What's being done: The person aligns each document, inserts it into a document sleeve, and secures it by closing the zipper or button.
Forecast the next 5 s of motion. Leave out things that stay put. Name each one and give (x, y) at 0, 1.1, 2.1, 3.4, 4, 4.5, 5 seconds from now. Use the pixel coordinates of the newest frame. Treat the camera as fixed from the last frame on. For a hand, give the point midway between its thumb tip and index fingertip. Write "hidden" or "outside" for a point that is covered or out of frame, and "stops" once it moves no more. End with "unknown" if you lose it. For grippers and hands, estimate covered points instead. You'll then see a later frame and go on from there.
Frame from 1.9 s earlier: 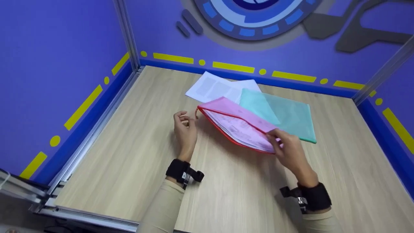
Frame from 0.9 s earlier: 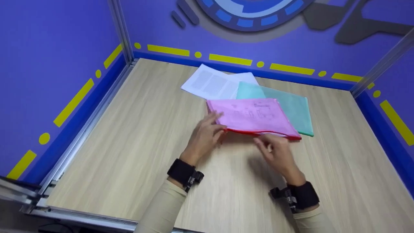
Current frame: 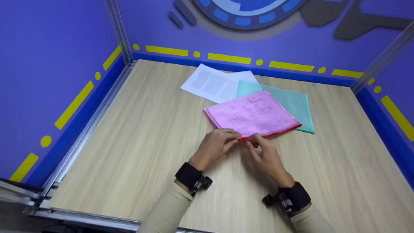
left hand: (242, 140) (240, 138) (237, 135) (236, 134) (234, 132) (234, 132) (228, 127)
right hand: (250, 146) (257, 142) (261, 140) (264, 140) (265, 139) stops

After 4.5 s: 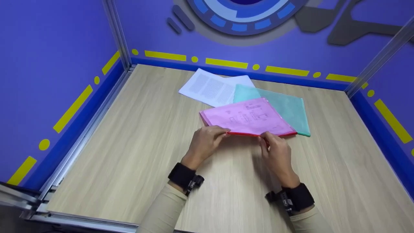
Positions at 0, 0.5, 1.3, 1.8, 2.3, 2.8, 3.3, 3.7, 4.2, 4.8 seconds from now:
pink document sleeve with red zipper: (247, 117) (245, 118) (242, 118) (241, 118) (240, 117) (242, 122) (239, 118) stops
left hand: (231, 135) (226, 130) (217, 121) (216, 120) (215, 120) (221, 132) (219, 132) stops
right hand: (261, 141) (264, 141) (266, 139) (268, 138) (273, 136) (260, 142) (263, 141) (266, 138) (271, 136) (275, 134)

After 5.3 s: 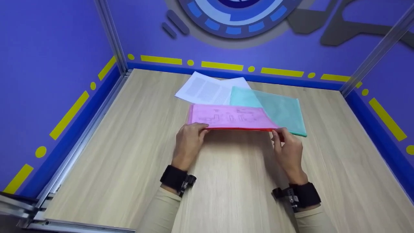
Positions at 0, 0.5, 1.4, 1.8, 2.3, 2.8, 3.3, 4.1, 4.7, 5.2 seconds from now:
pink document sleeve with red zipper: (231, 117) (230, 117) (227, 115) (223, 114) (224, 114) (246, 91) (250, 91) (236, 90) (188, 109) (183, 107)
left hand: (211, 131) (209, 130) (206, 126) (202, 124) (201, 120) (199, 119) (209, 123) (200, 120) (173, 121) (201, 130)
right hand: (275, 134) (279, 133) (284, 132) (286, 131) (283, 131) (269, 130) (262, 136) (258, 136) (252, 140) (261, 140)

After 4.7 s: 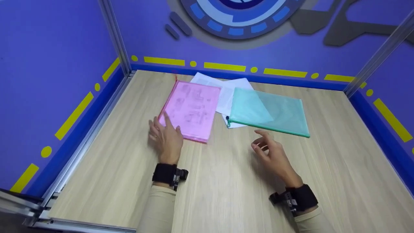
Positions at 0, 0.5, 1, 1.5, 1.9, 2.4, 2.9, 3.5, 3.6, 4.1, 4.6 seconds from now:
green zippered document sleeve: (268, 112) (268, 112) (252, 120) (257, 133) (263, 141) (270, 135) (243, 135) (212, 122) (206, 122) stops
left hand: (176, 121) (203, 130) (217, 131) (220, 134) (220, 135) (223, 136) (224, 137) (237, 150) stops
right hand: (255, 141) (264, 141) (268, 135) (262, 144) (266, 149) (269, 146) (259, 148) (242, 153) (241, 153) (242, 153) (245, 152)

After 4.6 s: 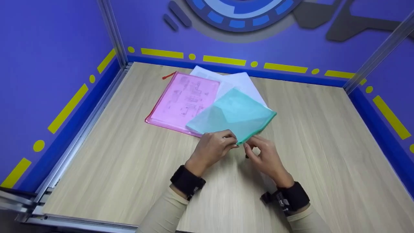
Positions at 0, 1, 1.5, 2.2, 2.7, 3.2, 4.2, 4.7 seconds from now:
green zippered document sleeve: (232, 116) (233, 116) (234, 116) (235, 116) (241, 116) stops
left hand: (239, 148) (239, 146) (238, 146) (237, 144) (232, 141) (228, 138) (220, 128) (217, 126)
right hand: (246, 147) (250, 145) (251, 144) (254, 142) (255, 142) (256, 142) (260, 139) (260, 139)

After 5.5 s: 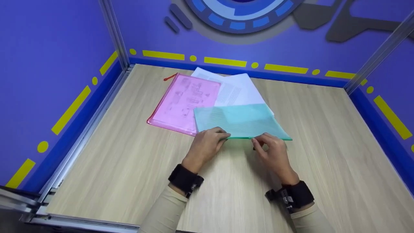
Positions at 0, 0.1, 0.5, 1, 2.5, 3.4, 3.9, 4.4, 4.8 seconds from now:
green zippered document sleeve: (239, 122) (239, 122) (237, 121) (236, 119) (236, 117) stops
left hand: (231, 140) (231, 139) (228, 138) (227, 135) (225, 134) (223, 132) (222, 131) (220, 131) (217, 129)
right hand: (255, 145) (255, 144) (259, 142) (261, 141) (273, 133) (278, 132) (283, 131) (288, 129) (294, 128)

